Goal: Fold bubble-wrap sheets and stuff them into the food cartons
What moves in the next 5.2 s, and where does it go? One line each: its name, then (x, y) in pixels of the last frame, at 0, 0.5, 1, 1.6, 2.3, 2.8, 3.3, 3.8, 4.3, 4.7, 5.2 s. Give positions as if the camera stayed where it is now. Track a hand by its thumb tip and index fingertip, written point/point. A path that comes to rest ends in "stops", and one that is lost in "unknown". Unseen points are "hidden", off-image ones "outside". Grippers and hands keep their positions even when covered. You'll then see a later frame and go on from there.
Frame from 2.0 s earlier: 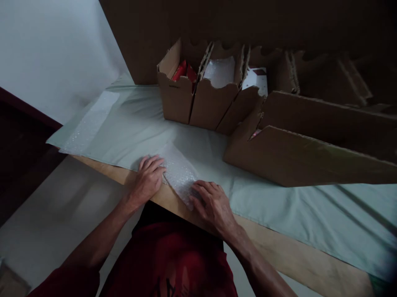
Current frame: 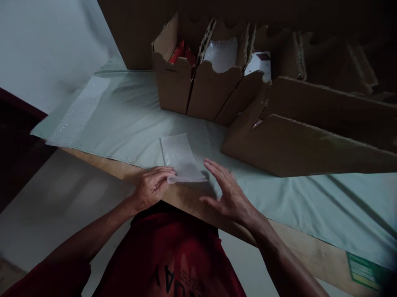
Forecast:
small bubble-wrap sheet: (182, 159) (180, 157) (181, 156) (181, 160) (205, 169) outside outside (314, 128) (327, 129) stops
cardboard carton with mixed food pouches: (309, 132) (309, 132) (309, 132) (309, 132) (309, 132) (309, 132) (329, 140) (324, 131) (343, 132) (317, 140) (284, 134)
left hand: (169, 179)/(177, 177) (165, 167)/(167, 161) (174, 174)/(174, 162) (169, 160)/(169, 159) (189, 166)/(191, 165) (273, 131)/(305, 115) (272, 133)/(288, 134) (274, 134)/(286, 135) (262, 141)/(259, 102) (276, 144)/(261, 124) (221, 144)/(208, 122)
right hand: (200, 193)/(202, 165) (190, 166)/(189, 153) (190, 170)/(185, 170) (188, 161)/(188, 150) (199, 182)/(201, 165) outside/(357, 204) outside/(393, 129) (321, 135)/(315, 141) outside (345, 164)/(327, 153) (325, 175)/(323, 142)

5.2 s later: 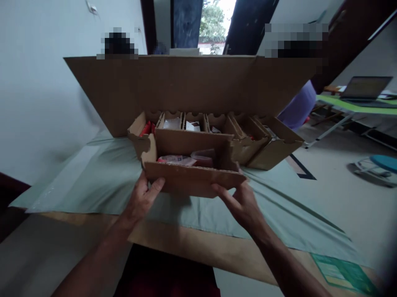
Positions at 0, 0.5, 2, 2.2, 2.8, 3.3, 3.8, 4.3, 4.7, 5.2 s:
cardboard carton with mixed food pouches: (191, 167) (176, 162) (112, 157) (111, 141) (117, 139) (111, 131) stops
cardboard carton with red packets: (143, 129) (143, 129) (143, 129) (143, 129) (143, 129) (143, 129) (146, 136) (148, 135) (147, 136) (143, 137)
left hand: (165, 178)/(162, 166) (144, 184)/(144, 166) (89, 166)/(104, 160) (88, 140)/(107, 139) (101, 150)/(112, 149) (125, 145)/(123, 134) (138, 140)/(142, 141) (140, 140)/(141, 142) (139, 141)/(139, 142) (135, 140)/(135, 141)
right hand: (215, 184)/(217, 168) (204, 186)/(207, 175) (118, 179)/(125, 161) (119, 165)/(127, 147) (130, 174)/(132, 157) (146, 169)/(145, 163) (167, 164)/(167, 157) (182, 167)/(182, 159) (181, 169)/(180, 160) (156, 166)/(157, 152)

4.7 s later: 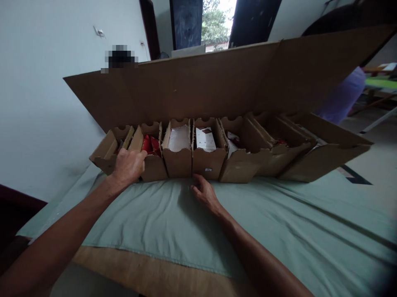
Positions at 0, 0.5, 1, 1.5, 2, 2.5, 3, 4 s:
cardboard carton with red packets: (150, 152) (146, 152) (143, 154) stops
cardboard carton with white cards: (208, 149) (208, 149) (208, 149) (208, 149) (199, 153) (194, 147) stops
cardboard carton with white and dark packets: (242, 150) (242, 150) (242, 150) (242, 150) (242, 150) (235, 154) (231, 151) (224, 150)
cardboard carton with small orange snacks: (277, 146) (277, 146) (277, 146) (277, 146) (277, 146) (277, 146) (272, 151) (267, 150)
cardboard carton with silvery packets: (323, 148) (323, 148) (323, 148) (323, 148) (323, 148) (323, 148) (323, 148) (306, 152)
left hand: (141, 158)/(141, 159) (136, 158)/(137, 158) (145, 158)/(147, 147) (190, 161)/(194, 153) (183, 157)/(181, 161) (232, 166)/(241, 145) (238, 157)/(235, 154) (230, 158)/(229, 154)
right hand: (192, 186)/(191, 175) (163, 184)/(164, 167) (171, 188)/(169, 176) (217, 185)/(222, 169) (206, 180)/(211, 162) (276, 190)/(268, 179) (263, 137)/(261, 145) (316, 129)/(315, 128)

